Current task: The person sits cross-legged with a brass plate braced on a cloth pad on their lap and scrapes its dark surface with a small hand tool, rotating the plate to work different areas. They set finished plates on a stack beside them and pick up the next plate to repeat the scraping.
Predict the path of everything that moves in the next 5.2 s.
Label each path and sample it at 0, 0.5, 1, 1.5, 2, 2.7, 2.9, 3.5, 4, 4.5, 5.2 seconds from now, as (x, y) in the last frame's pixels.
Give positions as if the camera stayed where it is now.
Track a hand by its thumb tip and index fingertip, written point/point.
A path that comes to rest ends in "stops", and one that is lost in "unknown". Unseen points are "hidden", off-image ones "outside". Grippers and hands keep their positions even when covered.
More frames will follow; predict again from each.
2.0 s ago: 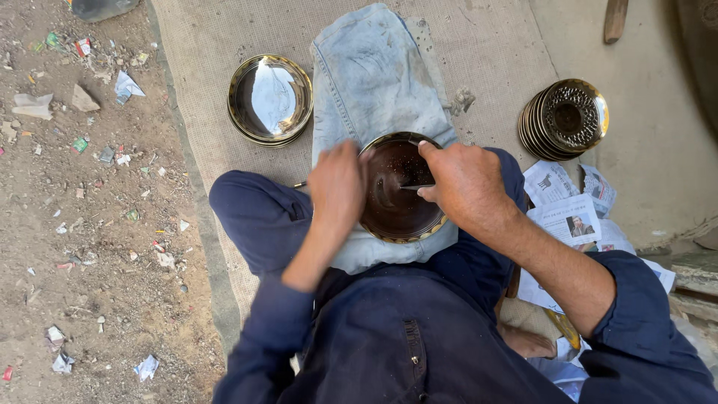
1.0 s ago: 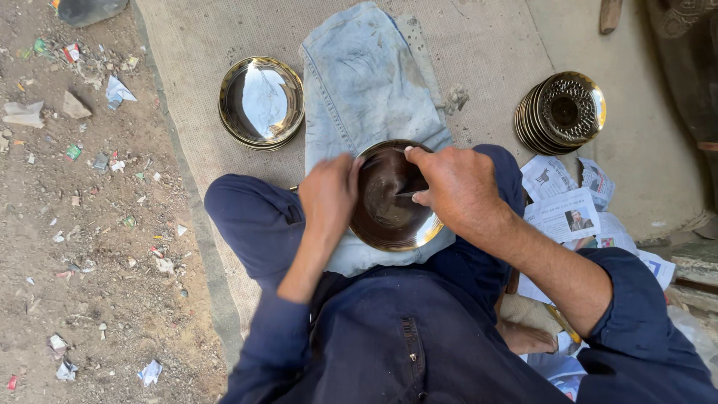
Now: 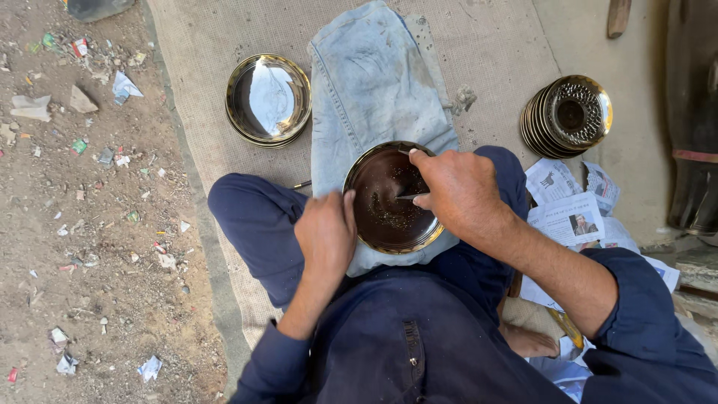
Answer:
dark brass plate with gold rim: (396, 198) (399, 199) (399, 199) (402, 200) (517, 118) (467, 90) stops
dark brass plate with gold rim: (268, 98) (268, 98) (268, 98) (268, 98) (264, 98) (242, 130) (249, 130) (413, 186) (415, 187) (417, 186) (409, 189)
metal divider scribing tool: (417, 193) (420, 195) (416, 194) (465, 201) (518, 168) (508, 174) (519, 185) (448, 199) (438, 194) (435, 196) (427, 180)
left hand: (352, 193)/(341, 208) (354, 204)/(346, 219) (367, 157)/(354, 169) (351, 203)/(345, 224) (251, 122)/(261, 139) (206, 142)/(221, 148) (203, 164)/(227, 191) (415, 199)/(355, 149) (415, 200)/(361, 149) (415, 199)/(362, 149) (388, 145)/(375, 152)
right hand: (417, 204)/(414, 152) (419, 204)/(415, 154) (415, 201)/(413, 153) (438, 217)/(457, 192) (532, 140)/(533, 141) (488, 169)/(496, 166) (497, 188)/(513, 176) (443, 212)/(452, 157) (438, 212)/(438, 163) (440, 215)/(439, 166) (433, 193)/(410, 145)

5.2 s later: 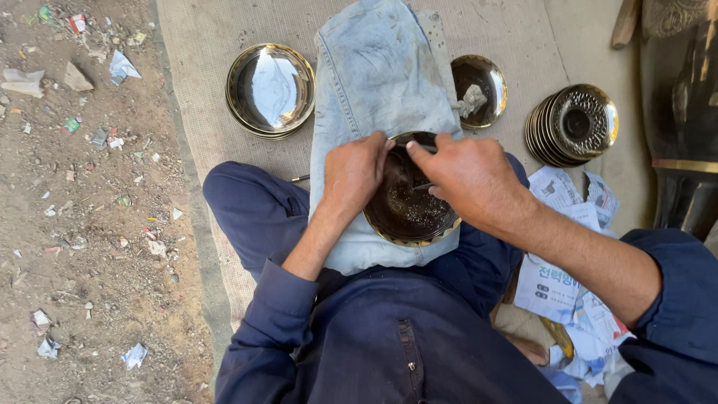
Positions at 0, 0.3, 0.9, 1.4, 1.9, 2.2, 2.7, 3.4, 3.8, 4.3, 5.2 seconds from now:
dark brass plate with gold rim: (409, 190) (412, 190) (411, 190) (410, 191) (408, 195) (412, 197) (406, 195) (404, 195) (404, 197) (447, 193) (476, 88)
metal divider scribing tool: (429, 182) (434, 186) (431, 185) (428, 187) (425, 191) (429, 192) (424, 190) (424, 190) (429, 196) (495, 191) (504, 155)
left hand: (391, 143)/(377, 150) (367, 204)/(360, 221) (364, 192)/(356, 211) (389, 141)/(373, 151) (390, 147)/(374, 149) (369, 173)/(357, 187) (406, 137)/(388, 141) (397, 140)/(378, 147) (354, 200)/(347, 220) (405, 195)/(391, 211) (251, 157)/(229, 149)
right hand: (434, 195)/(414, 145) (435, 199)/(429, 145) (430, 197)/(425, 145) (428, 197)/(422, 143) (428, 199)/(419, 146) (430, 202)/(421, 149) (427, 201)/(423, 150) (424, 202)/(424, 149) (431, 210)/(442, 159) (469, 199)/(475, 187) (484, 152)/(496, 154)

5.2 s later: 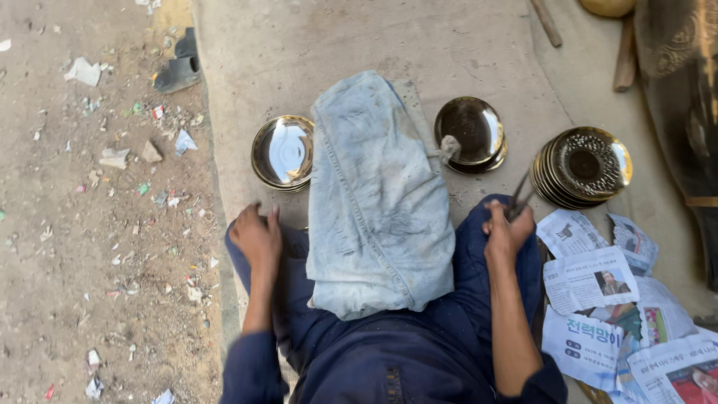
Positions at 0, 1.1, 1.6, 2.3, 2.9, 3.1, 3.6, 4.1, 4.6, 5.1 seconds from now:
dark brass plate with gold rim: (285, 151) (403, 224) (419, 231) (424, 231) (421, 231) (422, 233) (420, 233) (423, 238) (418, 240) (417, 238)
metal divider scribing tool: (517, 199) (523, 210) (442, 241) (437, 239) (435, 224) (435, 225) (436, 229) (439, 233) (433, 234) (431, 233)
left hand: (275, 209)/(257, 203) (353, 202)/(351, 196) (420, 245)/(370, 188) (422, 243)/(376, 188) (399, 189)/(392, 185) (398, 188)/(385, 195) (379, 232)/(367, 242) (376, 240)/(369, 258) (403, 189)/(388, 195) (387, 200)/(371, 203)
right hand: (496, 197)/(509, 198) (485, 219)/(528, 187) (442, 260)/(441, 209) (442, 262)/(439, 213) (442, 235)/(425, 191) (438, 235)/(426, 189) (442, 240)/(441, 190) (442, 243)/(440, 195) (436, 245)/(436, 197) (433, 245)/(436, 197)

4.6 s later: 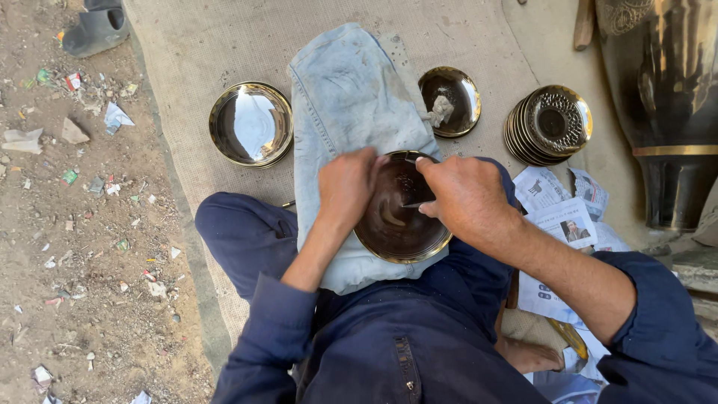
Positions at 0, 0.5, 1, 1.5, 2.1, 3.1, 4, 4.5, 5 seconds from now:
metal divider scribing tool: (421, 201) (419, 200) (420, 202) (410, 195) (408, 195) (404, 190) (419, 201) (425, 208) (470, 195)
left hand: (386, 157)/(370, 164) (371, 169)/(353, 174) (359, 222)/(349, 241) (369, 164)/(357, 175) (363, 159)/(353, 178) (359, 168)/(351, 181) (362, 176)/(345, 186) (353, 204)/(344, 225) (360, 222)/(353, 210)
right hand: (424, 211)/(421, 163) (421, 212)/(422, 163) (424, 214)/(423, 164) (415, 203)/(388, 163) (416, 203)/(390, 164) (412, 189)/(382, 169) (422, 210)/(420, 163) (432, 223)/(453, 175) (446, 206)/(458, 199)

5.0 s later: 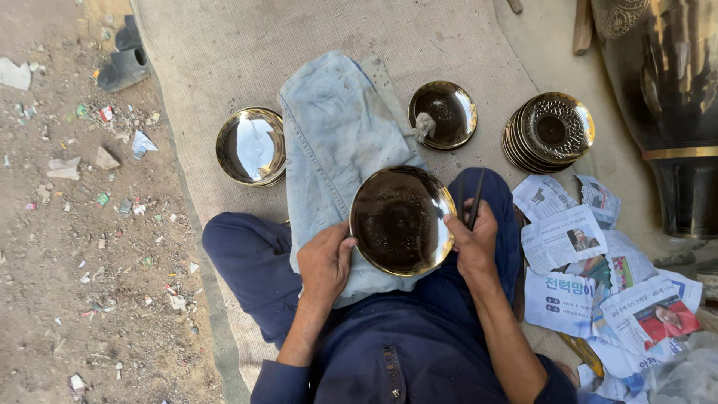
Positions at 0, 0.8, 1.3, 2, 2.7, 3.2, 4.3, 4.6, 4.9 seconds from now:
dark brass plate with gold rim: (402, 221) (446, 116) (443, 111) stops
dark brass plate with gold rim: (252, 146) (252, 146) (251, 148) (363, 195) (405, 207) stops
metal divider scribing tool: (472, 205) (466, 149) (482, 213) (489, 198) (426, 215) stops
left hand: (356, 236)/(350, 224) (303, 220)/(308, 217) (243, 165)/(231, 180) (310, 181)/(314, 185) (404, 221)/(357, 169) stops
right hand: (448, 216)/(461, 210) (446, 152)/(459, 150) (460, 213)/(477, 206) (463, 206)/(488, 186) (427, 233)/(427, 188) (427, 235)/(428, 191) stops

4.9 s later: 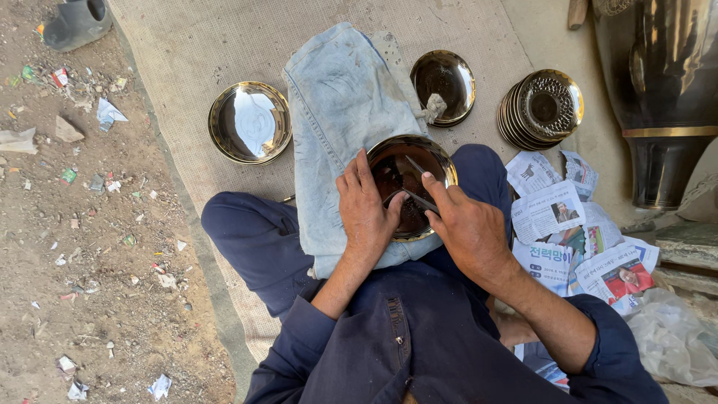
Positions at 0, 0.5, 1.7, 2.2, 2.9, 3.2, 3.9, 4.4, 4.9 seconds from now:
metal divider scribing tool: (424, 195) (412, 182) (420, 183) (419, 186) (418, 187) (416, 185) (415, 186) (417, 190) (417, 195)
left hand: (403, 198)/(360, 150) (402, 195)/(360, 149) (362, 198)/(354, 210) (362, 185)/(354, 200) (360, 195)/(351, 211) (378, 155)/(363, 158) (367, 163)/(353, 168) (358, 210)/(352, 227) (355, 204)/(350, 223)
right hand: (428, 215)/(428, 174) (425, 207)/(412, 162) (423, 192)/(412, 145) (423, 197)/(416, 152) (420, 197)/(414, 152) (420, 193)/(412, 149) (418, 196)/(414, 152) (417, 199)/(413, 155) (417, 206)/(441, 164)

